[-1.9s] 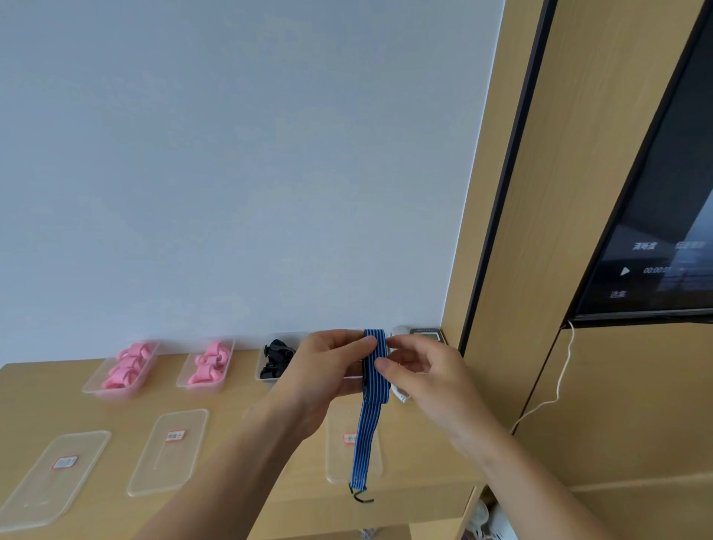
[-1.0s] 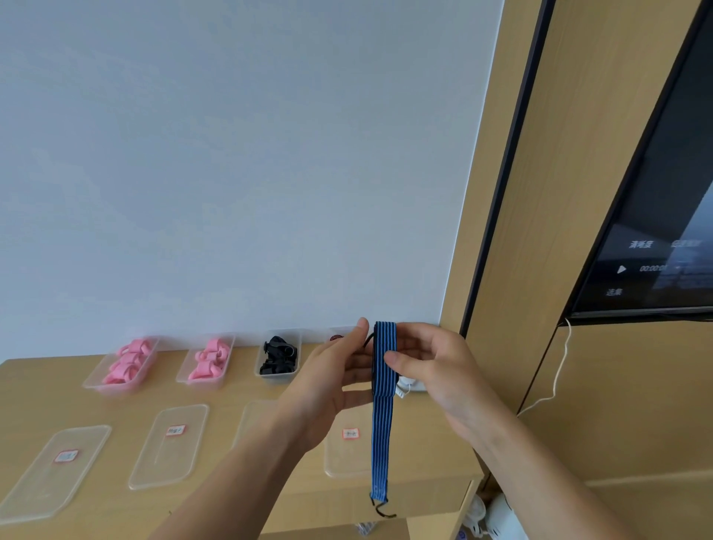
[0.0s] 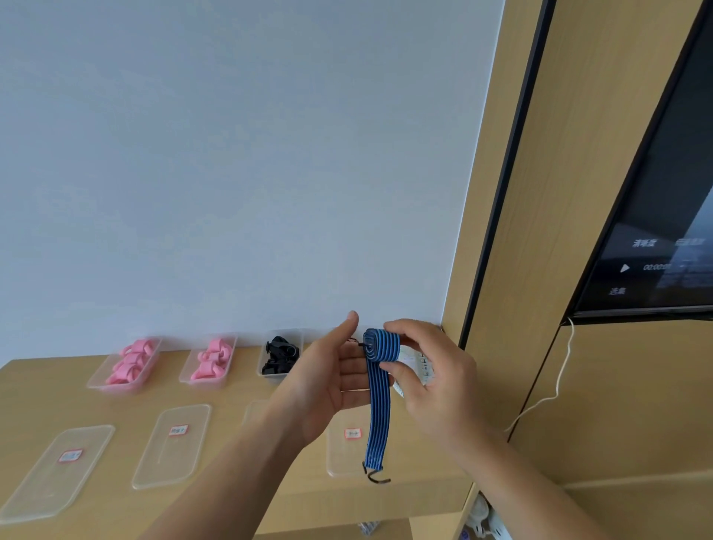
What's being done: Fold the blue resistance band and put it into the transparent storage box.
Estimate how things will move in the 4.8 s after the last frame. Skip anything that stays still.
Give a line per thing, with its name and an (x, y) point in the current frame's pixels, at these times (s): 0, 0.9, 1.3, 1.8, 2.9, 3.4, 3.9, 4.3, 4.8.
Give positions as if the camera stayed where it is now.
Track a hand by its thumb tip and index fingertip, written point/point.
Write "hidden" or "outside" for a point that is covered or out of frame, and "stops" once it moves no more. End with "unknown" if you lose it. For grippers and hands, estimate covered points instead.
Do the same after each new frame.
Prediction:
blue striped resistance band with hooks: (381, 354) (368, 366) (376, 358) (381, 351) (368, 373) (365, 370) (366, 352) (347, 367) (300, 367)
left hand: (363, 317)/(387, 354) (364, 347)/(375, 335) (373, 324)/(388, 335) (371, 319)/(382, 364) (365, 349)/(372, 348) (368, 346)/(378, 345) (354, 337)/(375, 374) (343, 346)/(357, 360) (302, 367)/(304, 347)
right hand: (388, 357)/(389, 326) (370, 363)/(372, 340) (384, 345)/(374, 325) (388, 341)/(384, 310) (382, 358)/(371, 339) (366, 372)/(361, 344) (359, 369)/(371, 322) (350, 386)/(346, 345) (297, 373)/(310, 348)

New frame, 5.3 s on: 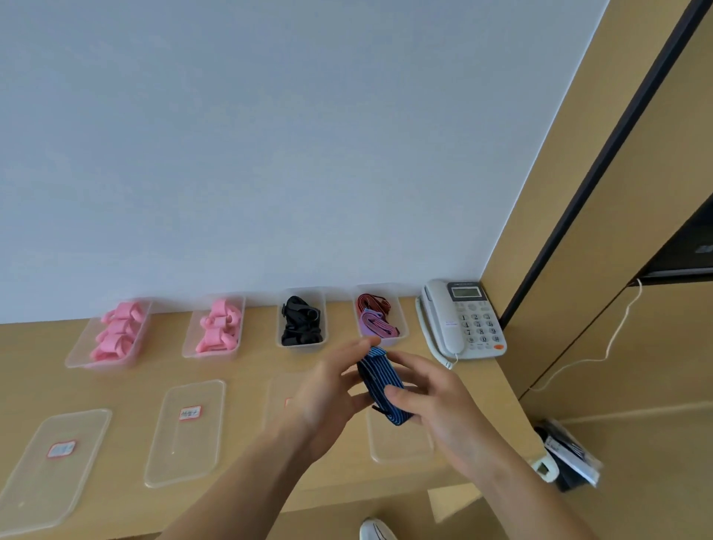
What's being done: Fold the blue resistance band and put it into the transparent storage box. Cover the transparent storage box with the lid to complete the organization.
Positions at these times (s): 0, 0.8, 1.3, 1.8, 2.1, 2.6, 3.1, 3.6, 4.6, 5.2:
blue striped resistance band with hooks: (383, 385) (381, 300) stops
transparent lid with label: (399, 432) (399, 432) (399, 432) (399, 432) (399, 432) (398, 420) (385, 404) (383, 319) (378, 314) (378, 314)
left hand: (376, 355)/(383, 344) (367, 298)/(369, 281) (361, 308)/(369, 294) (362, 308)/(368, 291) (349, 319)/(354, 297) (339, 382)/(345, 361) (326, 390)/(331, 370) (348, 310)/(343, 304) (352, 306)/(351, 301) (365, 311)/(357, 285)
right hand: (385, 391)/(385, 353) (386, 315)/(380, 292) (383, 310)/(385, 301) (375, 313)/(385, 295) (392, 321)/(399, 309) (361, 421)/(386, 394) (351, 411)/(372, 385) (358, 330)/(375, 313) (361, 315)/(368, 298) (375, 309)/(371, 298)

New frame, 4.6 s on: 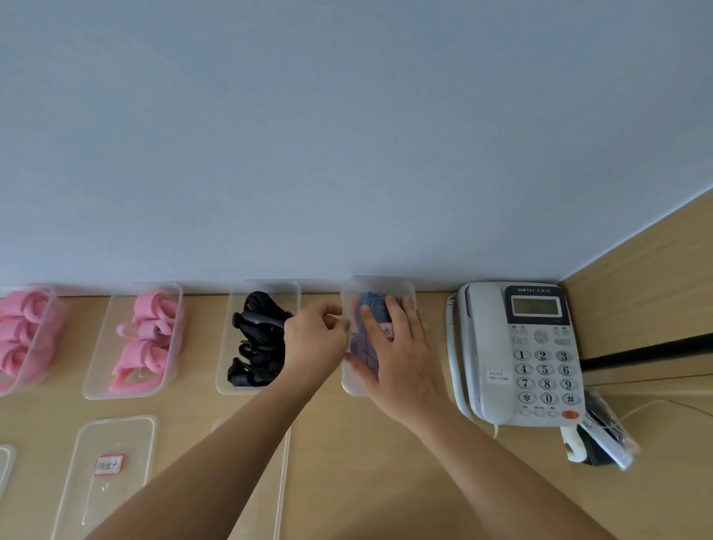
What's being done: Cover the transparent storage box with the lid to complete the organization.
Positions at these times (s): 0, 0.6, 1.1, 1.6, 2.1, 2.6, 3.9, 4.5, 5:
transparent lid with label: (254, 492) (254, 492) (254, 492) (254, 492) (254, 492) (254, 492) (251, 373) (266, 335) (264, 343)
left hand: (341, 320)/(342, 309) (359, 331)/(351, 283) (367, 327)/(350, 297) (367, 325)/(351, 288) (368, 332)/(357, 299) (365, 330)/(357, 293) (170, 397)/(177, 369) (229, 332)/(232, 329) (225, 340)/(223, 304)
right hand: (348, 348)/(368, 307) (374, 335)/(373, 308) (378, 324)/(386, 298) (376, 327)/(384, 299) (378, 328)/(380, 296) (377, 334)/(387, 302) (182, 418)/(231, 365) (209, 353)/(249, 305) (261, 341)/(267, 318)

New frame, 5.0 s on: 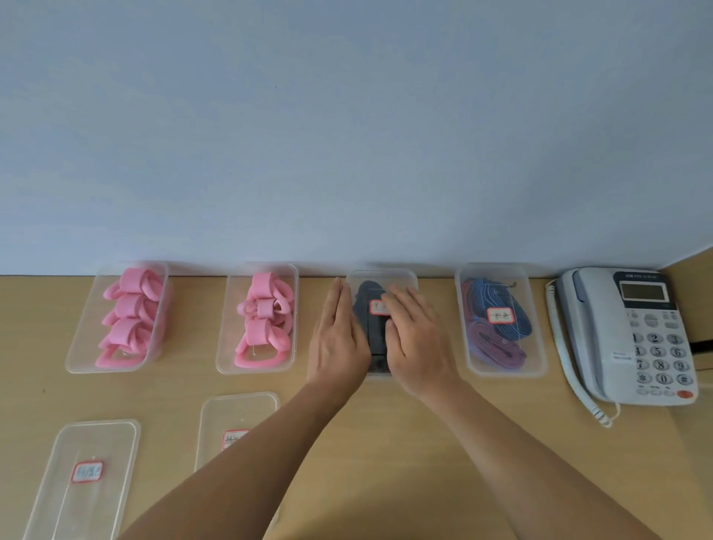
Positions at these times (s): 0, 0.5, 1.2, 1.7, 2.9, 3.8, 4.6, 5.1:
transparent lid with label: (236, 460) (236, 460) (236, 460) (241, 464) (267, 317) stops
left hand: (349, 319)/(341, 284) (358, 314)/(355, 276) (193, 410)/(198, 383) (120, 443)/(129, 415) (225, 306)/(229, 308) (225, 318)/(221, 300) (225, 317)/(221, 300) (229, 320)/(230, 275)
right hand: (390, 319)/(385, 299) (385, 310)/(395, 281) (231, 463)/(249, 435) (179, 487)/(212, 430) (221, 324)/(255, 301) (260, 323)/(274, 307) (262, 324)/(284, 300) (273, 315)/(281, 302)

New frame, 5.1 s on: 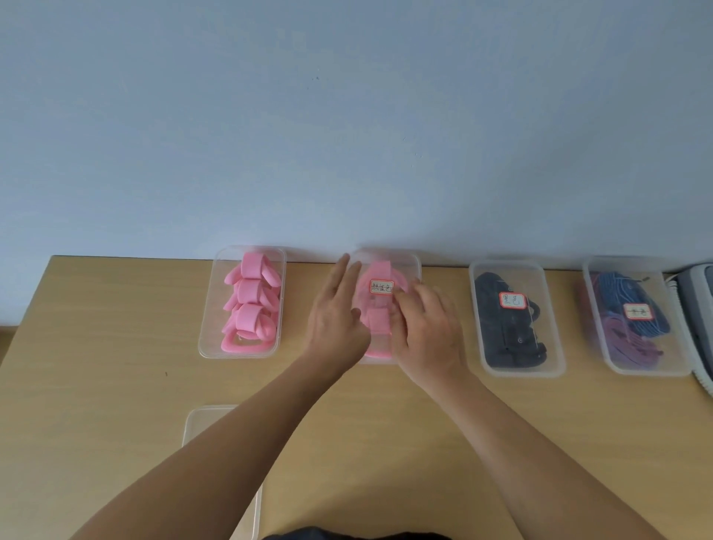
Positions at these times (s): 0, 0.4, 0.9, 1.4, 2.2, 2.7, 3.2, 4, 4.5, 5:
transparent lid with label: (222, 473) (222, 473) (222, 473) (222, 473) (199, 439) (247, 299) (253, 302) (251, 300) (250, 309) (250, 309)
left hand: (354, 308)/(354, 262) (378, 297)/(359, 262) (347, 306)/(337, 275) (188, 389)/(191, 362) (132, 397)/(136, 372) (192, 302)/(204, 298) (214, 301)/(211, 290) (219, 290)/(226, 260) (222, 302)/(229, 270) (224, 299)/(231, 263)
right hand: (401, 304)/(404, 292) (396, 292)/(405, 265) (392, 295)/(393, 263) (241, 432)/(260, 400) (143, 494)/(177, 428) (197, 318)/(235, 285) (220, 312)/(244, 281) (246, 289)/(259, 270) (247, 299)/(259, 278) (242, 297)/(265, 264)

